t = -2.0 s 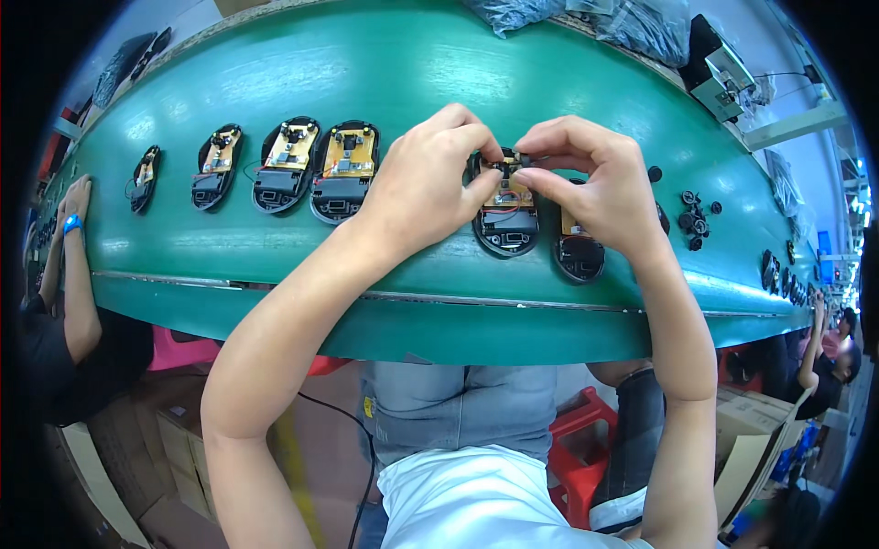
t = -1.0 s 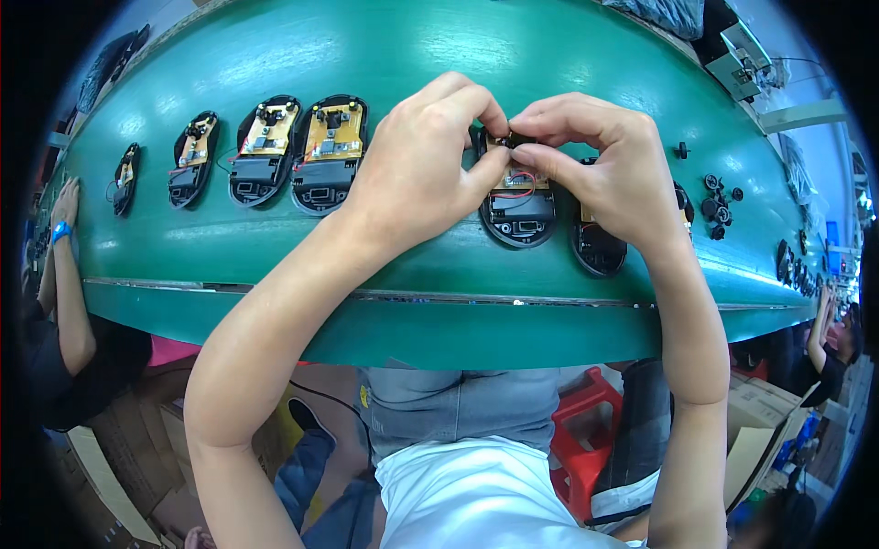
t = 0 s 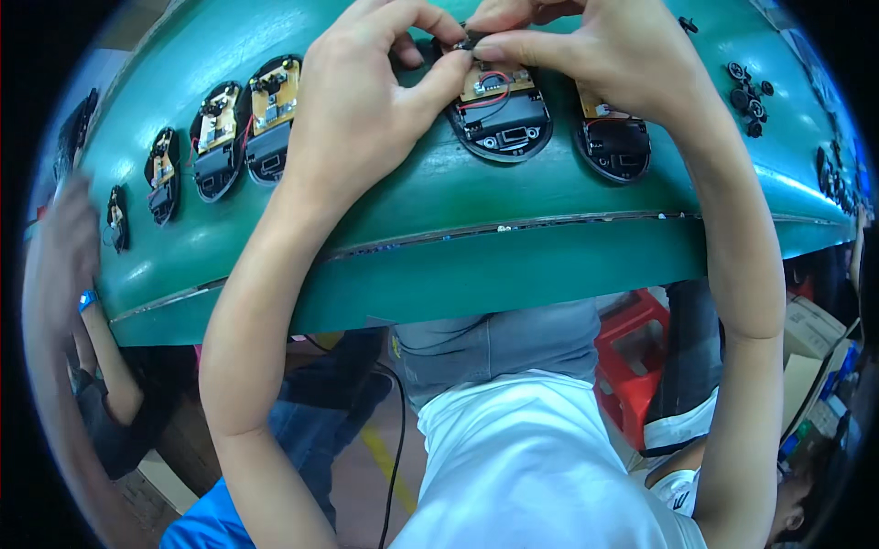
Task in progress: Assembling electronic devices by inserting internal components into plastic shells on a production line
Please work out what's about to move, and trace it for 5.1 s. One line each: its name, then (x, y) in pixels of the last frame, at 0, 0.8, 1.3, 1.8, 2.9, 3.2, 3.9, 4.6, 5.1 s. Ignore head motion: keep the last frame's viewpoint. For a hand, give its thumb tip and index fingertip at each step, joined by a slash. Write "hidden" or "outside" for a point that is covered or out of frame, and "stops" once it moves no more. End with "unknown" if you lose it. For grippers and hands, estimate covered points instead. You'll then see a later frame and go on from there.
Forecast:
black scroll wheel: (470, 44) (482, 50) (493, 38) (594, 45) stops
black scroll wheel: hidden hidden hidden (705, 12) outside outside (357, 70) (359, 63) (387, 60)
open mouse base with circuit board: (275, 121) (275, 121) (275, 121) (275, 121) (275, 121) (318, 101) (380, 122) (379, 126) (400, 115)
left hand: (462, 53)/(446, 36) (467, 60)/(446, 49) (482, 60)/(462, 47) unknown
right hand: (492, 41)/(495, 27) (501, 51)/(487, 25) (505, 36)/(505, 24) (531, 96)/(527, 76) (660, 4)/outside (418, 5)/outside (392, 65)/(385, 36) (388, 53)/(386, 33) (419, 61)/(404, 30)

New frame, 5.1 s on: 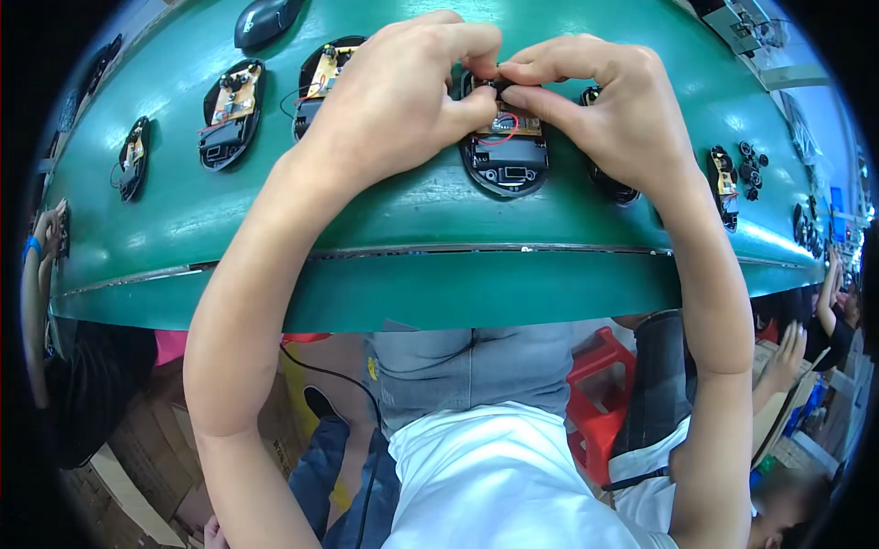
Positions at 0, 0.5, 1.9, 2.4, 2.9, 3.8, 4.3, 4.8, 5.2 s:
black scroll wheel: (500, 86) (503, 84) (533, 91) (533, 91) (533, 91) (533, 91) hidden hidden hidden
bunch of black scroll wheels: (750, 169) (750, 169) (750, 169) (750, 169) (750, 169) (698, 53) (453, 25) (499, 37) (516, 14)
open mouse base with circuit board: (503, 135) (509, 132) (518, 131) (541, 133) (554, 143) stops
open mouse base with circuit board: (325, 88) (325, 88) (325, 88) (325, 88) (325, 88) (325, 88) (396, 113) (409, 139) (394, 147)
left hand: (484, 97)/(464, 74) (487, 94)/(473, 73) (501, 101)/(490, 83) (507, 101)/(493, 85) (492, 76)/(504, 41) (319, 58)/(327, 34) (377, 85)/(383, 63) (392, 108)/(381, 84) (378, 112)/(363, 87)
right hand: (519, 95)/(515, 66) (511, 86)/(513, 69) (530, 136)/(522, 117) (567, 197)/(543, 141) (741, 167)/(779, 153) (661, 36)/(672, 52) (432, 43)/(450, 27) (463, 56)/(452, 32) (434, 47)/(409, 19)

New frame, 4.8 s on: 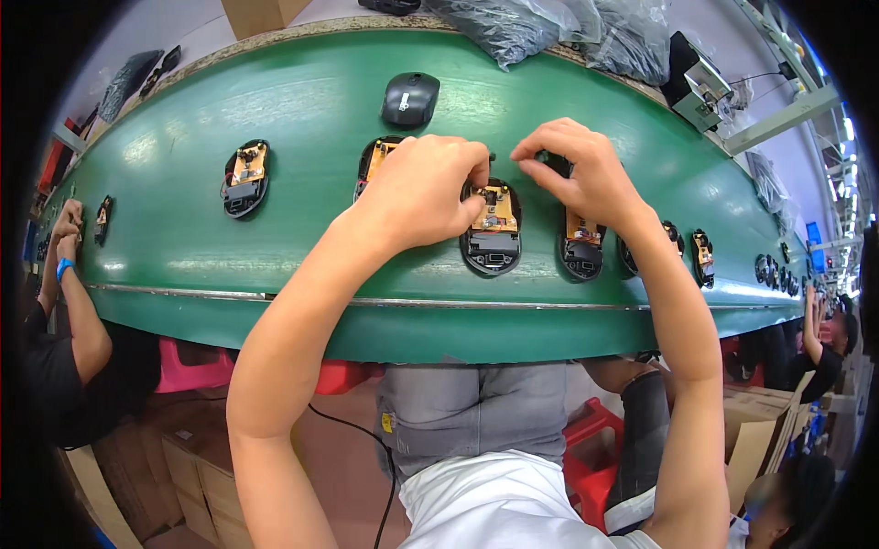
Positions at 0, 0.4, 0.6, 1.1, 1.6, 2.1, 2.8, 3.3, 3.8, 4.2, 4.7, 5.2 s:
black scroll wheel: hidden (480, 158) (488, 156) (511, 197) (515, 208) (517, 207) (515, 211) (517, 204) (538, 213) stops
bunch of black scroll wheels: (555, 163) (585, 159) stops
open mouse base with circuit board: (490, 226) (481, 231) (478, 230) (514, 235) (517, 240) (521, 240) (526, 245) (529, 243) (528, 240) (529, 244) (531, 247) (536, 249)
left hand: (477, 202)/(470, 182) (467, 203)/(459, 182) (467, 201)/(462, 181) (496, 205)/(493, 189) (496, 213)/(491, 196) (492, 209)/(488, 195) (492, 215)/(487, 199) (498, 212)/(498, 198) (505, 215)/(504, 201) (515, 220)/(514, 207) (519, 226)/(516, 213) (515, 194)/(529, 166)
right hand: (525, 170)/(519, 151) (506, 160)/(492, 135) (486, 174)/(478, 158) (526, 203)/(524, 177) (532, 218)/(530, 201) (538, 208)/(537, 195) (534, 212)/(536, 207) (523, 213)/(532, 202) (555, 205)/(560, 189) (539, 253)/(542, 235) (560, 265)/(544, 253) (643, 210)/(639, 182)

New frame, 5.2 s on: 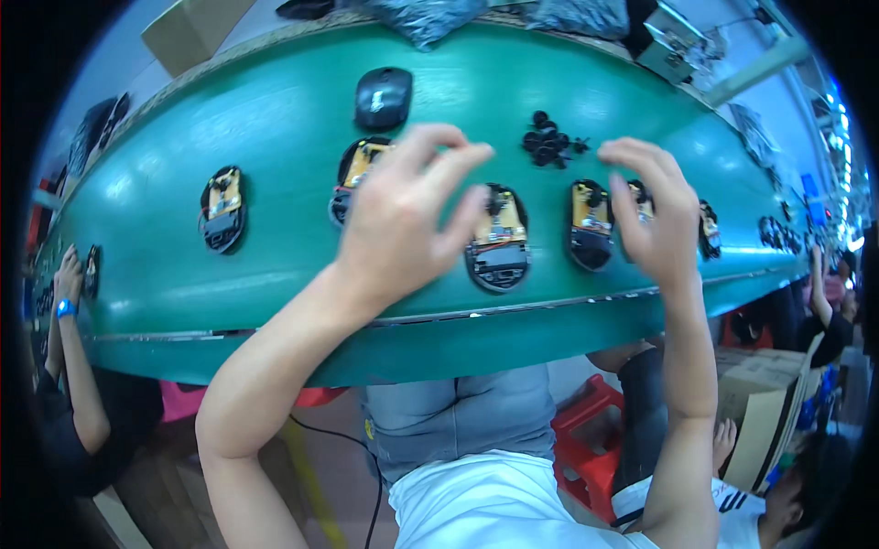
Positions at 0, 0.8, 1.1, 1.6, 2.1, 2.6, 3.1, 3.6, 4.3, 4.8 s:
black scroll wheel: hidden (463, 154) (389, 170) (389, 176) (384, 179) (389, 181) (397, 177) (397, 177) (397, 177) hidden
black scroll wheel: hidden hidden hidden hidden hidden hidden hidden (588, 146) (501, 116) (340, 190)
open mouse base with circuit board: (224, 209) (224, 209) (224, 209) (224, 209) (224, 209) (224, 209) (224, 209) (224, 209) (307, 232) (314, 241)
left hand: (467, 188)/(477, 155) (388, 185)/(384, 168) (391, 189)/(380, 173) (390, 185)/(376, 167) (386, 187)/(375, 174) (384, 186)/(378, 177) (390, 184)/(383, 174) (248, 150)/(235, 130) (310, 213)/(313, 183) (331, 197)/(328, 177)
right hand: (616, 185)/(608, 155) (474, 169)/(466, 138) (404, 177)/(397, 150) (404, 180)/(404, 160) (402, 176)/(403, 155) (407, 184)/(406, 164) (420, 206)/(427, 194) (608, 146)/(610, 131) (505, 128)/(500, 97) (349, 195)/(343, 174)

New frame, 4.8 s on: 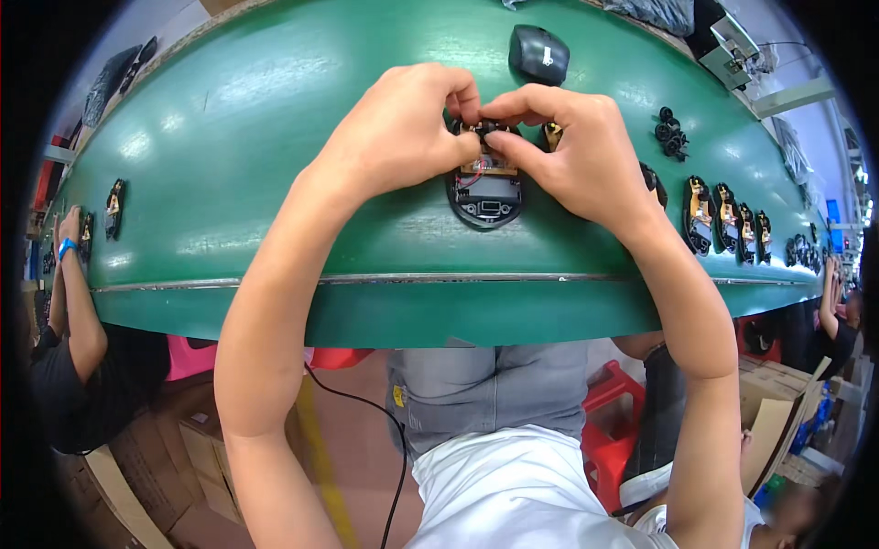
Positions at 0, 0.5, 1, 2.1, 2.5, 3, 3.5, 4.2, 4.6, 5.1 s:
black scroll wheel: (488, 130) (484, 145) (489, 143) (487, 137) (518, 146) stops
open mouse base with circuit board: (485, 174) (485, 189) (507, 189) (515, 184) (519, 181) (519, 182) (524, 181) (537, 188) (543, 193) (534, 200)
left hand: (467, 137)/(461, 117) (466, 149)/(460, 129) (476, 152)/(472, 136) (486, 152)/(475, 137) (489, 150)/(484, 133) (494, 155)/(488, 140) (502, 156)/(499, 136) (509, 159)/(504, 141) (514, 163)/(512, 143) (510, 172)/(509, 154)
right hand: (500, 137)/(492, 115) (502, 150)/(498, 128) (518, 149)/(521, 134) (505, 148)/(500, 123) (524, 127)/(527, 114) (518, 185)/(520, 176) (541, 205)/(541, 189) (489, 527)/(432, 505) (454, 525)/(403, 493) unknown

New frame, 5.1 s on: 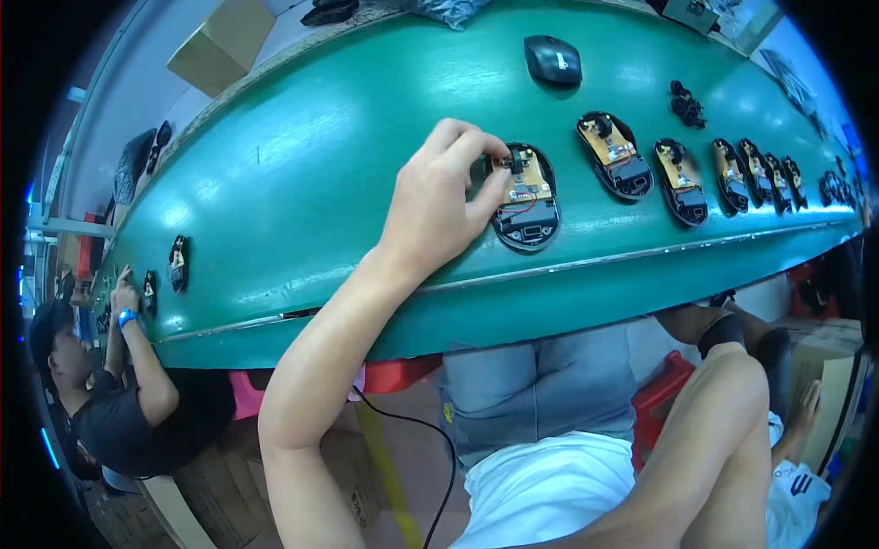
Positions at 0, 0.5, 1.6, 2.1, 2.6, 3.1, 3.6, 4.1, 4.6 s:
bunch of black scroll wheels: (685, 106) (685, 106) (463, 97) (425, 133) (386, 177) (384, 185) (348, 176) (411, 185) (480, 138)
open mouse base with circuit board: (523, 198) (503, 188) (540, 159) stops
left hand: (498, 175)/(493, 158) (477, 169)/(472, 154) (412, 125)/(422, 123) (363, 149)/(427, 147) (351, 141)/(401, 134) (353, 152)/(394, 169) (348, 153)/(345, 208) (440, 167)/(435, 158) (487, 133)/(471, 122)
right hand: outside (558, 354)/(609, 367) (459, 98)/(473, 95) (382, 163)/(395, 143) (386, 201)/(377, 140) (398, 222)/(384, 141) (395, 259)/(366, 158) (419, 213)/(410, 145) (461, 173)/(459, 153)

